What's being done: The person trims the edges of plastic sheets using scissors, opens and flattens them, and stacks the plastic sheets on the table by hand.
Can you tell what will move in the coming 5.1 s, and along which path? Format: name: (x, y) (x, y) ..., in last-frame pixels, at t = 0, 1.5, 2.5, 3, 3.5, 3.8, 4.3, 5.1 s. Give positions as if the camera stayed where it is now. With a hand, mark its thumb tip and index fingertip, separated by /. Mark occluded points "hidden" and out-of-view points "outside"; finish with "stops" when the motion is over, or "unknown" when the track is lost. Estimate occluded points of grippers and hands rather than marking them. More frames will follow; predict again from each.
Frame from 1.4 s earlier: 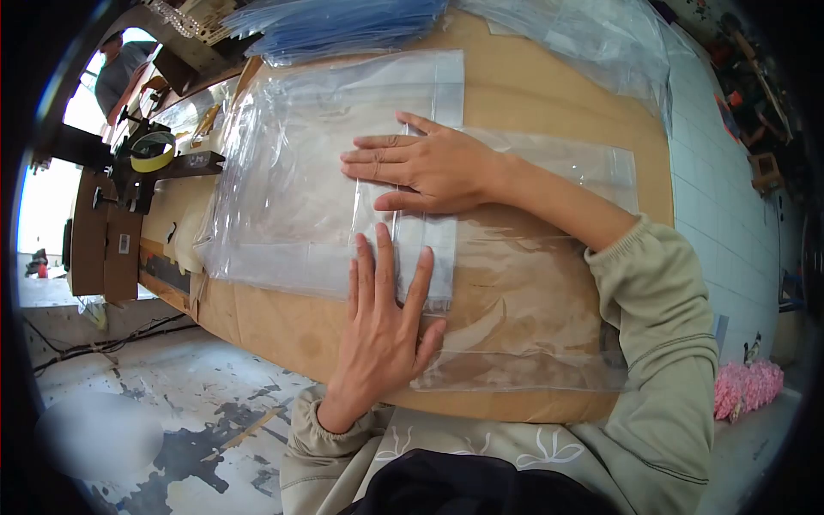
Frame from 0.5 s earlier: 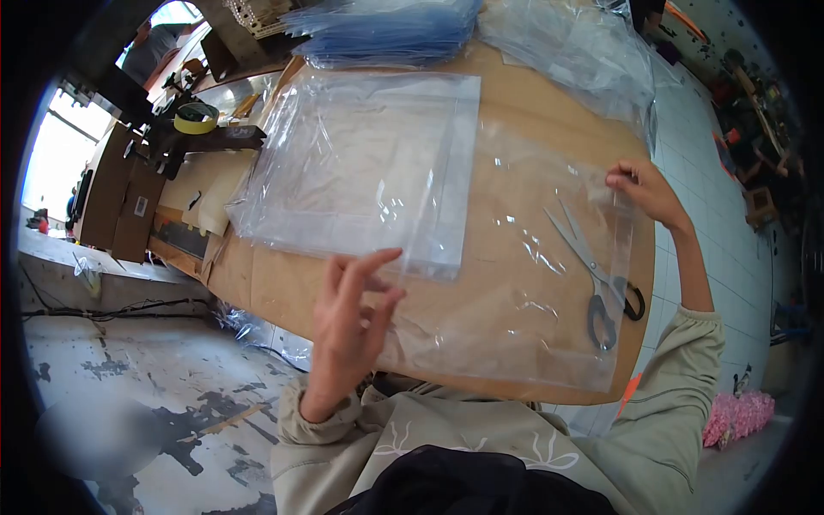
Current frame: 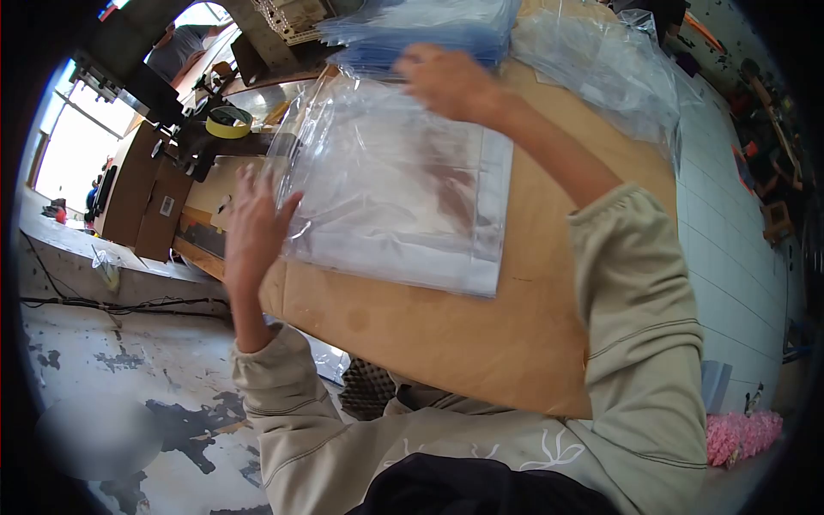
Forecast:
clear plastic bag: (393, 187) (411, 219) (401, 175) (397, 174) stops
left hand: (292, 197)/(270, 169) (311, 189)/(299, 161) (449, 271)/(492, 228) (448, 251)/(449, 229) (456, 256)/(452, 227) (422, 202)/(429, 201) (452, 276)/(467, 233) (452, 283)/(476, 245)
right hand: (410, 96)/(408, 76) (355, 125)/(348, 84) (523, 175)/(522, 167) (527, 196)/(522, 178) (520, 211)/(511, 190) (509, 229)/(508, 201) (505, 253)/(513, 242) (664, 104)/(648, 78)

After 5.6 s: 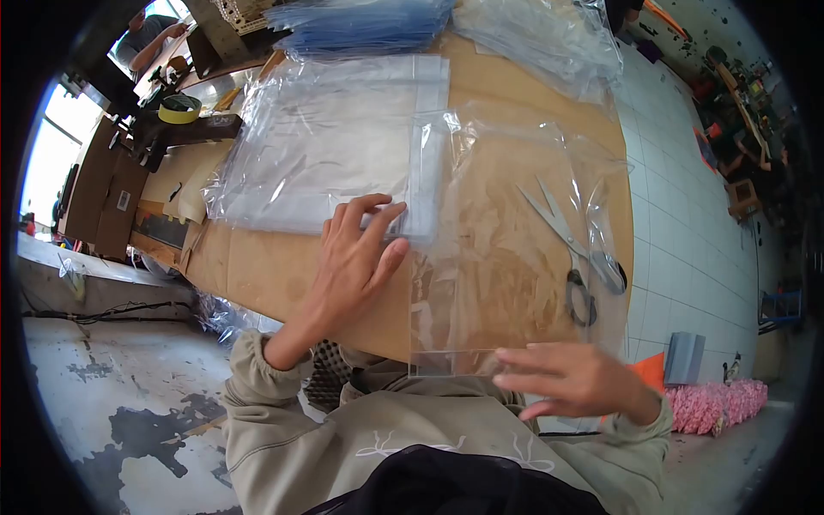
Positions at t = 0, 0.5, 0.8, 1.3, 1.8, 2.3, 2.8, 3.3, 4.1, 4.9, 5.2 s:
clear plastic bag: (515, 245) (508, 234) (487, 224) (464, 219) (440, 226) (453, 230) (453, 213) (470, 218) (488, 224) (492, 220) (494, 220)
left hand: (403, 241)/(398, 202) (429, 128)/(429, 145) (432, 156)/(408, 176) (391, 126)/(367, 155) (320, 232)/(291, 205) (391, 343)/(374, 318) (394, 328)/(340, 284) (432, 339)/(404, 274) (413, 268)/(403, 214) (446, 216)/(437, 189) (431, 223)/(365, 151)
right hand: (521, 406)/(504, 369) (505, 108)/(508, 128) (477, 109)/(488, 114) (510, 86)/(529, 60) (476, 354)/(476, 291) (479, 336)/(487, 295) (456, 373)/(459, 355) (484, 326)/(477, 291) (434, 138)/(424, 115) (415, 146)/(394, 112) (415, 151)/(393, 128)

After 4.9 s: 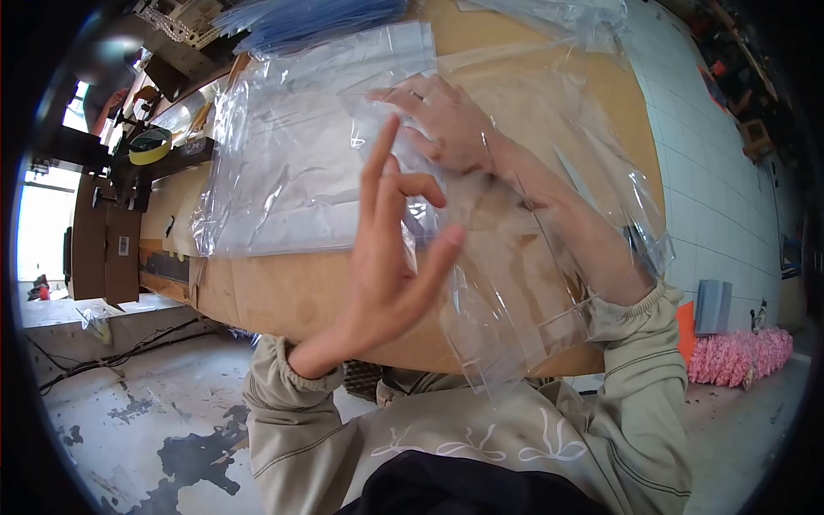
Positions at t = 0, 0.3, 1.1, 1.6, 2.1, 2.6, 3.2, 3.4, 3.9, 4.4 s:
clear plastic bag: (509, 212) (510, 210) (507, 204) (498, 206) (508, 191) (491, 208) (493, 212) (497, 212) (484, 203) (480, 186)
left hand: (452, 226)/(437, 194) (435, 233)/(341, 161) (461, 273)/(413, 183) (383, 149)/(328, 119) (388, 147)/(365, 111) (371, 142)/(365, 113) (372, 147)/(357, 123) (378, 149)/(345, 112) (383, 157)/(384, 115) (385, 158)/(388, 120)
right hand: (406, 130)/(374, 97) (407, 136)/(377, 114) (379, 114)/(393, 98) (384, 123)/(366, 102) (387, 82)/(371, 88) (366, 137)/(365, 102) (452, 207)/(442, 152) (522, 356)/(515, 291) (457, 365)/(439, 307) (528, 352)/(511, 291)

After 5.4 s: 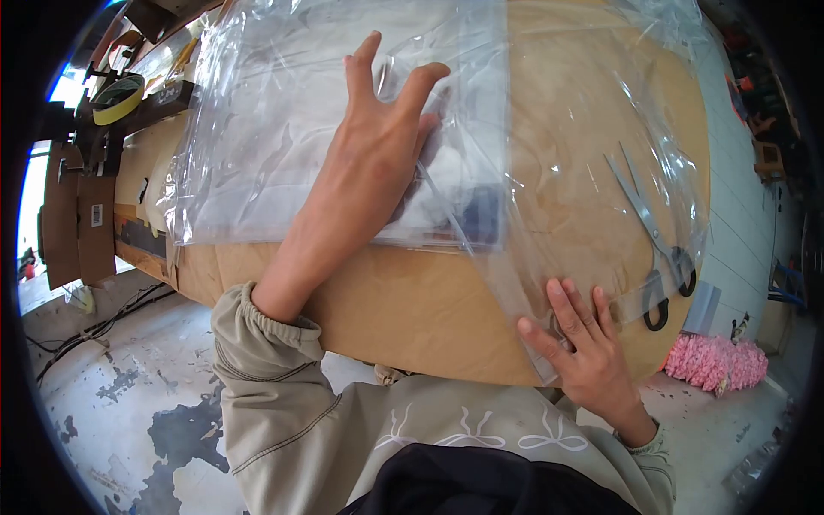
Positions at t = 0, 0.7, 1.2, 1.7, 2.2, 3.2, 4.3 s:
clear plastic bag: (554, 180) (566, 184) (644, 186) (419, 267) (433, 241) (446, 222) (437, 229)
left hand: (425, 121)/(449, 74) (512, 329)/(573, 282) (482, 173)/(529, 149) (470, 441)/(458, 435) (528, 355)/(528, 354) (559, 356)/(574, 324) (552, 352)/(582, 337)
right hand: (562, 344)/(529, 309) (514, 388)/(559, 301) (689, 327)/(706, 342) (676, 138)/(652, 117) (566, 381)/(575, 356) (589, 348)/(608, 314) (595, 340)/(599, 330)

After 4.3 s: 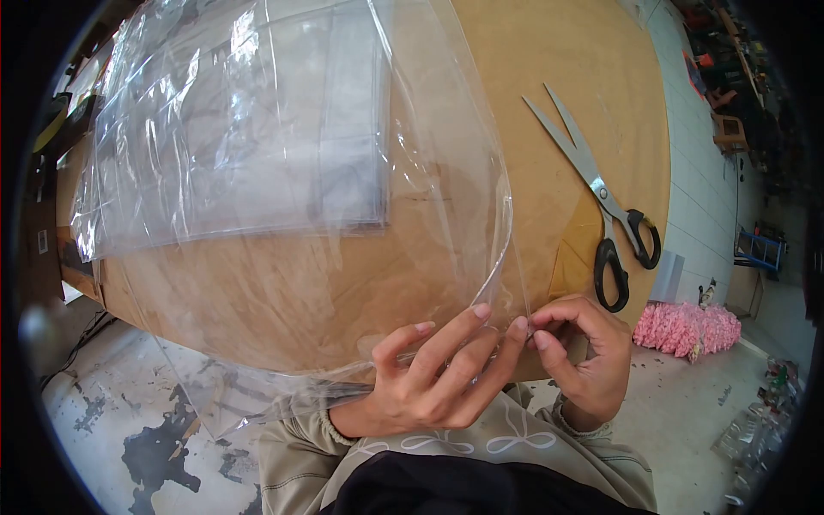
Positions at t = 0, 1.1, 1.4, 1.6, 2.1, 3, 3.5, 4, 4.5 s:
clear plastic bag: (322, 212) (315, 198) (311, 195) (310, 195) (308, 214) (307, 227) (307, 229) (301, 210) (309, 199)
black-handled scissors: (601, 192) (601, 192) (603, 205) (622, 242) (549, 377) (535, 375) (541, 370) (589, 223) (580, 200)
left hand: (480, 350)/(516, 330) (496, 348)/(496, 310) (495, 363)/(507, 312) (498, 364)/(516, 314) (481, 351)/(502, 331) (478, 346)/(505, 330) (477, 344)/(508, 330) (470, 374)/(495, 345) (472, 374)/(499, 345)
right hand: (536, 331)/(539, 318) (612, 276)/(628, 256) (618, 284)/(639, 232) (610, 331)/(635, 268) (522, 432)/(533, 408) (508, 421)/(525, 401) (514, 420)/(532, 398) (600, 305)/(635, 276) (535, 359)/(531, 348)

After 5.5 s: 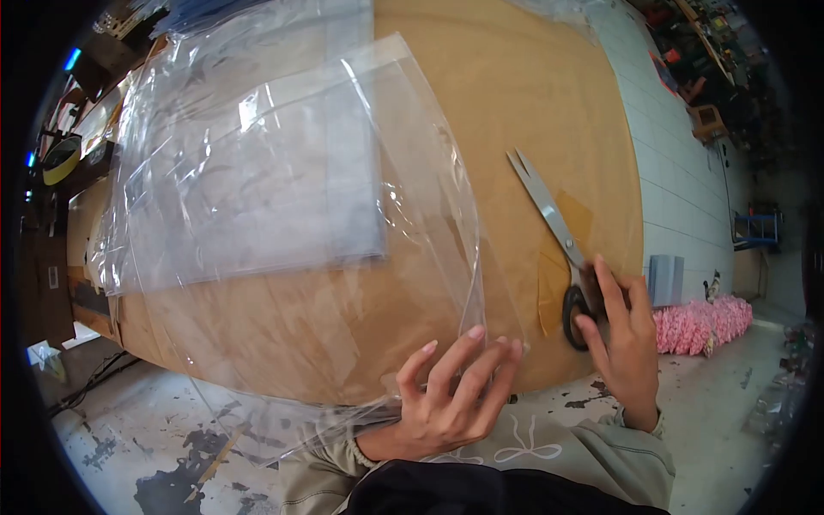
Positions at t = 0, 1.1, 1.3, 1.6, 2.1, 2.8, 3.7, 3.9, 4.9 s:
clear plastic bag: (315, 245) (337, 247) (338, 246) (338, 246) (337, 245) (338, 243) (333, 237) (333, 237) (421, 177)
black-handled scissors: (569, 245) (571, 357) (570, 356) (570, 356) (576, 362) (579, 325) (605, 172) (608, 168) (606, 191)
left hand: (487, 366)/(511, 351) (509, 357)/(539, 334) (509, 360)/(540, 333) (511, 364)/(539, 333) (510, 362)/(539, 335) (516, 366)/(542, 337) (227, 321)/(186, 249) (201, 366)/(171, 340) (345, 374)/(290, 333)
right hand: (581, 326)/(599, 264) (549, 408)/(572, 374) (547, 410)/(568, 376) (545, 408)/(568, 376) (557, 415)/(575, 381) (559, 382)/(580, 352) (613, 239)/(632, 212) (589, 257)/(617, 234) (599, 244)/(621, 203)

